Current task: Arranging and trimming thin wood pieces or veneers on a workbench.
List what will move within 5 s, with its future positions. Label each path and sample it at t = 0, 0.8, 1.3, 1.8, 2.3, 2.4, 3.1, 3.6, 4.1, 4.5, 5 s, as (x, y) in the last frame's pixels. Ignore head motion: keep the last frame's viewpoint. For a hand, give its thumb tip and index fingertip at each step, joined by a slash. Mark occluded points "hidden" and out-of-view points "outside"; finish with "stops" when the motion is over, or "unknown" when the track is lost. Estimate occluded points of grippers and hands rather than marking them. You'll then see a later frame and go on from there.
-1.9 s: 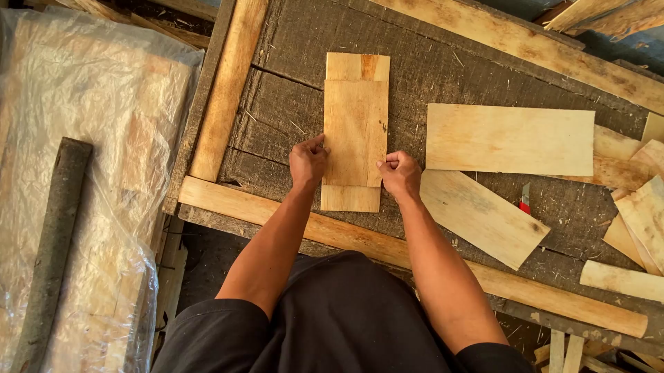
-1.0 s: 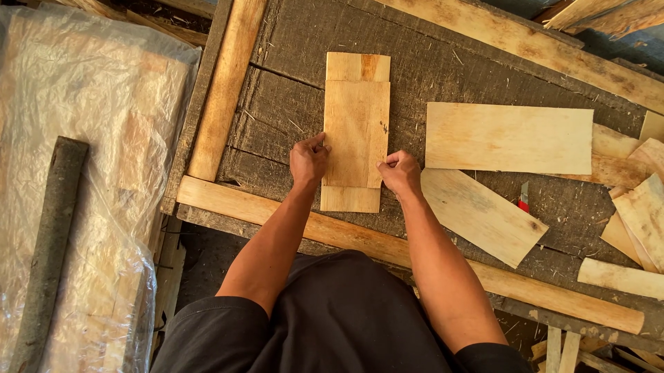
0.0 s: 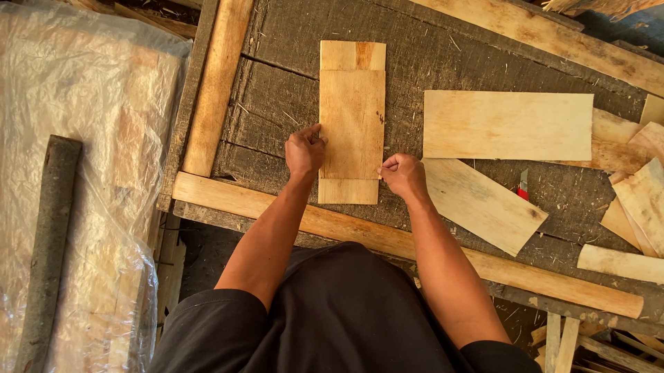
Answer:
red utility knife: (523, 189) (523, 189) (523, 189) (523, 189) (523, 189) (523, 189) (523, 189) (523, 189) (519, 193) (526, 194) (451, 153)
left hand: (323, 140)/(317, 128) (324, 141)/(318, 125) (333, 139)/(321, 122) (333, 140)/(321, 117) (333, 142)/(320, 110) (334, 144)/(320, 110) (341, 133)/(356, 132) (380, 176)/(360, 127) (376, 178)/(374, 124) stops
right hand: (378, 171)/(385, 172) (362, 182)/(389, 146) (365, 181)/(390, 144) (363, 181)/(391, 145) (362, 181)/(390, 145) (363, 181)/(390, 145) (363, 184)/(390, 145) (491, 189)/(495, 177) (522, 194)/(532, 195) (518, 201)/(531, 194) (445, 173)/(455, 141)

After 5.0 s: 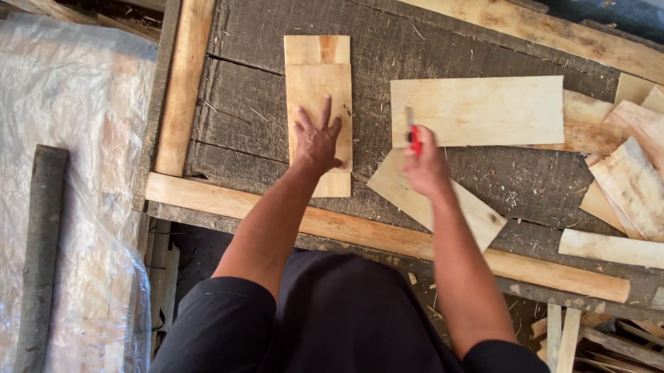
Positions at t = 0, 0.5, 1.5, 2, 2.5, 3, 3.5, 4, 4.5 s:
red utility knife: (414, 138) (352, 90) (347, 90) (347, 97) (347, 108) (348, 112) (350, 122) (352, 133) (352, 144)
right hand: (410, 159)/(417, 125) (350, 106)/(360, 77) (346, 105)/(354, 77) (349, 110)/(354, 84) (353, 122)/(356, 96) (354, 128)/(358, 100) (357, 134)/(358, 110) (359, 148)/(359, 121) (357, 163)/(358, 134)

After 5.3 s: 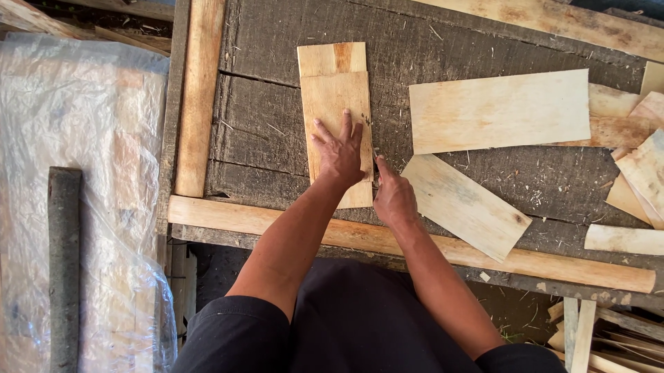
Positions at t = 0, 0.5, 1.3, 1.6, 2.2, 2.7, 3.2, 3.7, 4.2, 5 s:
long veneer sheet with orange streak: (332, 59) (332, 59) (332, 59) (332, 59) (332, 59) (332, 59) (332, 59) (332, 59) (330, 125) (376, 143)
red utility knife: (377, 168) (387, 185) (373, 172) (374, 175) (376, 195) (392, 184) (412, 175) (420, 184) (416, 195) (416, 195)
left hand: (367, 178)/(357, 120) (369, 178)/(359, 121) (369, 181)/(359, 118) (368, 180)/(359, 117) (369, 180)/(359, 118) (366, 179)/(358, 117) (361, 182)/(360, 118) (304, 160)/(297, 147) (312, 169)/(300, 164) (346, 180)/(347, 176)
right hand: (385, 185)/(382, 156) (388, 197)/(386, 172) (376, 189)/(382, 161) (379, 191)/(382, 163) (378, 203)/(381, 180) (393, 201)/(400, 171) (407, 194)/(415, 163) (416, 200)/(437, 178) (358, 188)/(370, 178) (411, 191)/(414, 178)

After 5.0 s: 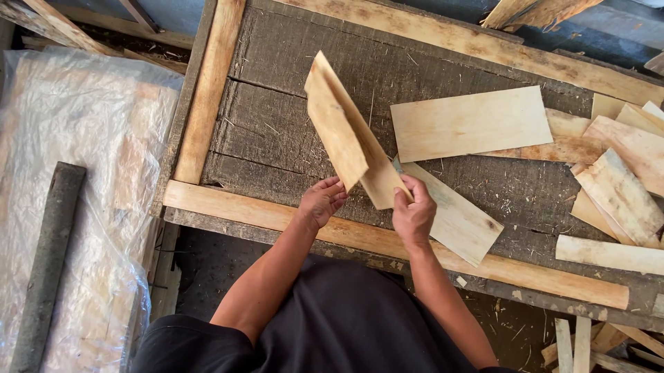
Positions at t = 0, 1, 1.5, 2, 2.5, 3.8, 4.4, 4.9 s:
short tan veneer sheet: (336, 126) (303, 124) (290, 76) (270, 55) (268, 44) (263, 36) (261, 34) (266, 28)
long veneer sheet with orange streak: (367, 145) (423, 184) stops
left hand: (340, 182)/(341, 180) (337, 166)/(337, 165) (237, 106)/(236, 107) (215, 55)/(211, 37) (220, 53)/(213, 28) (227, 59)/(213, 26) (223, 57)/(213, 28) (205, 36)/(217, 27)
right hand: (397, 189)/(400, 178) (367, 160)/(366, 153) (334, 103)/(334, 102) (319, 81)/(321, 77) (317, 72)/(321, 69) (313, 66)/(321, 59) (309, 68)/(314, 56) (331, 107)/(339, 88)

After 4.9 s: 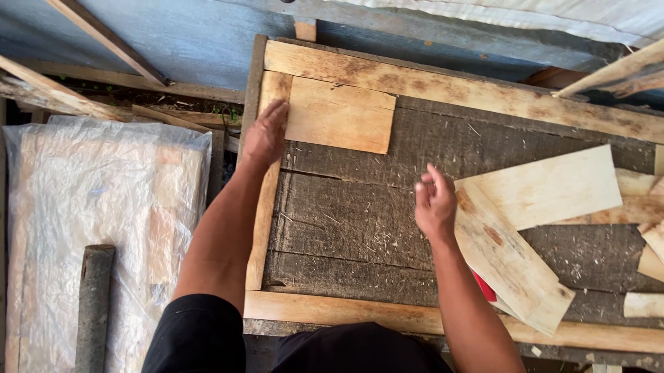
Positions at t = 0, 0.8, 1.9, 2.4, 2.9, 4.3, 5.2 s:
long veneer sheet with orange streak: (508, 257) (494, 242) outside (612, 215) (466, 164) (536, 213) (479, 177)
wide pale veneer sheet: (542, 188) (542, 188) (542, 188) (542, 188) (547, 183) (565, 236) (565, 236)
left hand: (279, 117)/(288, 104) (406, 213)/(412, 212) (413, 210)/(414, 199) (488, 241)/(493, 245) (387, 208)/(389, 209) (419, 236)/(423, 230) (391, 182)/(392, 174)
right hand: (420, 186)/(428, 167) (477, 280)/(509, 238) (654, 279)/outside (570, 240)/(588, 227) (481, 214)/(495, 184) (506, 257)/(499, 246) (544, 191)/(548, 182)

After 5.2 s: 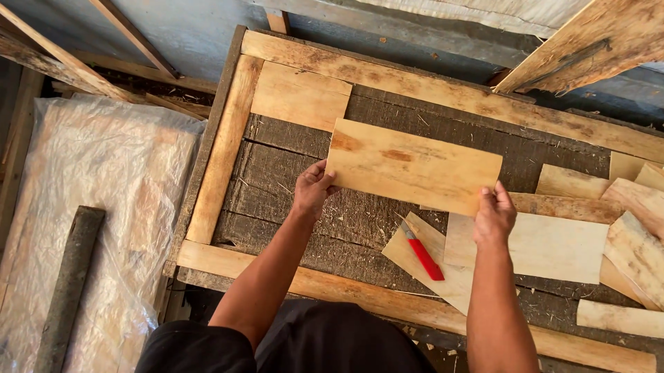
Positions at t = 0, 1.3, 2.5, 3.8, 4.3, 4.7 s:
long veneer sheet with orange streak: (414, 167) (415, 130) (409, 127) (403, 119) stops
wide pale veneer sheet: (529, 246) (529, 246) (529, 246) (505, 233) (524, 244) (524, 244)
narrow brown veneer strip: (555, 207) (555, 207) (555, 207) (555, 207) (530, 208) (541, 225)
left hand: (328, 165)/(334, 160) (317, 138)/(339, 121) (318, 139)/(337, 124) (338, 158)/(342, 129) (362, 259)/(366, 230) (360, 258)/(364, 230)
right hand: (483, 187)/(488, 179) (454, 152)/(455, 151) (453, 150)/(435, 162) (440, 240)/(471, 225) (467, 202)/(458, 183) (472, 204)/(470, 206)

